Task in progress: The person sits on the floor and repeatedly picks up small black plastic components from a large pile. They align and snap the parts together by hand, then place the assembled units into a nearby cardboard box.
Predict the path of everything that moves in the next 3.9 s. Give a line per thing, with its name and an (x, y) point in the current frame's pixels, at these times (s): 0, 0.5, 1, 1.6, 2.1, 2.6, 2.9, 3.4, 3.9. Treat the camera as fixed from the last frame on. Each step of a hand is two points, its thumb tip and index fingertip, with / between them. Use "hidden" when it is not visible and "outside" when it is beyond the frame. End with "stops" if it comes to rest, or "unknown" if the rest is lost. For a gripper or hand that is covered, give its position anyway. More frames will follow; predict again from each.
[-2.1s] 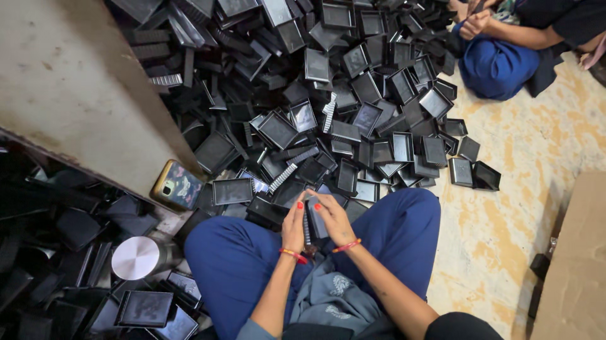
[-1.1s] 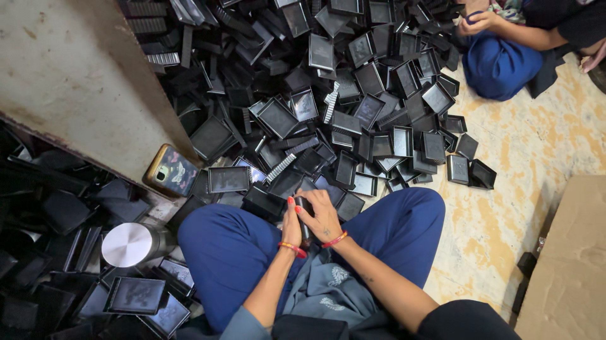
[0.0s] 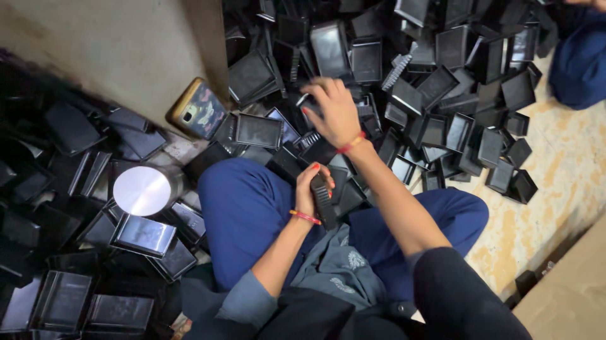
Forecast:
black ribbed plastic case: (323, 200) (325, 199) (327, 201) (335, 207) (328, 216) stops
black ribbed plastic case half: hidden hidden hidden (335, 146) (300, 166) (300, 165) (327, 178) (348, 195) (357, 193)
black plastic tray half: hidden hidden hidden hidden hidden (292, 86) (348, 170) (376, 187) (358, 191)
left hand: (314, 167)/(327, 174) (317, 169)/(329, 163) (321, 173)/(332, 165) (335, 171)/(322, 149) (323, 168)/(322, 151) (296, 168)/(318, 155) (334, 174)/(344, 175) (349, 188)/(350, 180) (348, 187)/(346, 182)
right hand: (311, 110)/(309, 93) (316, 116)/(325, 102) (270, 85)/(246, 66) (349, 155)/(361, 139) (327, 187)/(314, 163) (286, 88)/(289, 80) (342, 194)/(354, 165) (384, 179)/(373, 155) (359, 179)/(355, 164)

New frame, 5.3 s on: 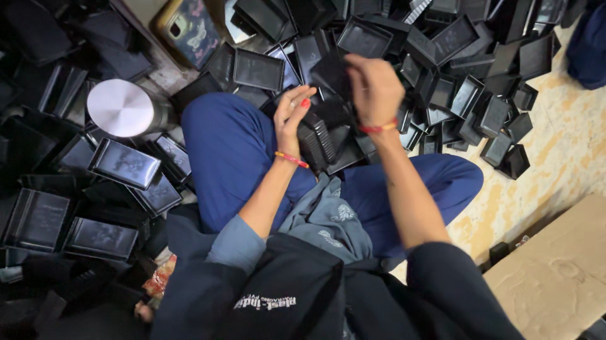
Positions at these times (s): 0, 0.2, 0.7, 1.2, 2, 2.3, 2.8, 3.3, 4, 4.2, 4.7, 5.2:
black ribbed plastic case: (311, 149) (311, 149) (311, 149) (311, 149) (311, 149) (311, 149) (311, 149) (311, 149) (310, 149) (321, 147) (332, 161) (476, 256)
black ribbed plastic case half: (322, 140) (339, 158) (339, 158) (339, 158) (339, 158) (339, 158) (339, 158) (339, 158) (326, 145) (332, 140) (366, 166) (516, 271)
black ribbed plastic case half: (332, 74) (335, 110) (320, 109) (344, 138) (341, 142) (347, 143) (349, 147) (348, 145) (332, 133) (332, 122) (339, 139) (497, 246)
black plastic tray half: hidden hidden hidden (366, 119) (351, 140) (356, 143) (361, 148) (356, 144) hidden hidden hidden hidden
left hand: (308, 100)/(308, 85) (343, 133)/(339, 99) (311, 108)/(317, 92) (338, 143)/(350, 124) (339, 143)/(348, 132) (341, 140)/(350, 136) (344, 143)/(349, 142) (343, 142)/(348, 138) (304, 102)/(320, 98) (307, 110)/(325, 98) (345, 177)/(342, 128) (267, 84)/(291, 87)
right hand: (351, 71)/(351, 59) (348, 111)/(349, 100) (327, 62)/(343, 51) (367, 127)/(372, 102) (353, 142)/(352, 112) (359, 139)/(352, 120) (370, 142)/(355, 126) (357, 145)/(354, 127) (313, 172)/(347, 132) (316, 164)/(345, 125) (305, 173)/(339, 153) (448, 242)/(469, 240)

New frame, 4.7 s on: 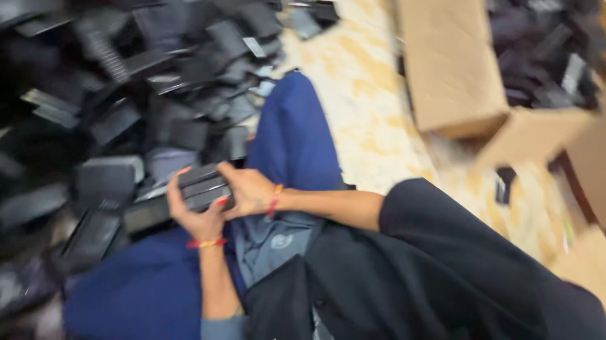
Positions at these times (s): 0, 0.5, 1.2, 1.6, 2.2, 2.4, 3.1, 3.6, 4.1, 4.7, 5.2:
black ribbed plastic case: (207, 198) (361, 112) hidden hidden hidden hidden hidden hidden hidden hidden hidden
black ribbed plastic case half: (204, 186) (369, 95) hidden hidden hidden hidden hidden hidden hidden hidden hidden
black ribbed plastic case half: (200, 175) (367, 84) hidden hidden hidden hidden hidden hidden hidden hidden hidden
phone in butterfly case: outside outside outside outside outside outside outside outside outside outside (104, 272)
left hand: (227, 194)/(187, 171) (117, 214)/(139, 188) (169, 185)/(175, 177) (166, 185)/(170, 173) (175, 178)/(180, 164) (178, 175)/(182, 161) (186, 180)/(190, 167) (193, 184)/(197, 175) (176, 185)/(172, 175) outside (63, 330)/(59, 321)
right hand: (224, 216)/(222, 176) (341, 126)/(356, 102) (594, 235)/(593, 219) (356, 195)/(354, 177) (295, 183)/(291, 179) (265, 232)/(259, 226) (188, 173)/(175, 161) (126, 192)/(85, 172) (170, 146)/(125, 105) (184, 152)/(150, 130) (168, 266)/(77, 240)

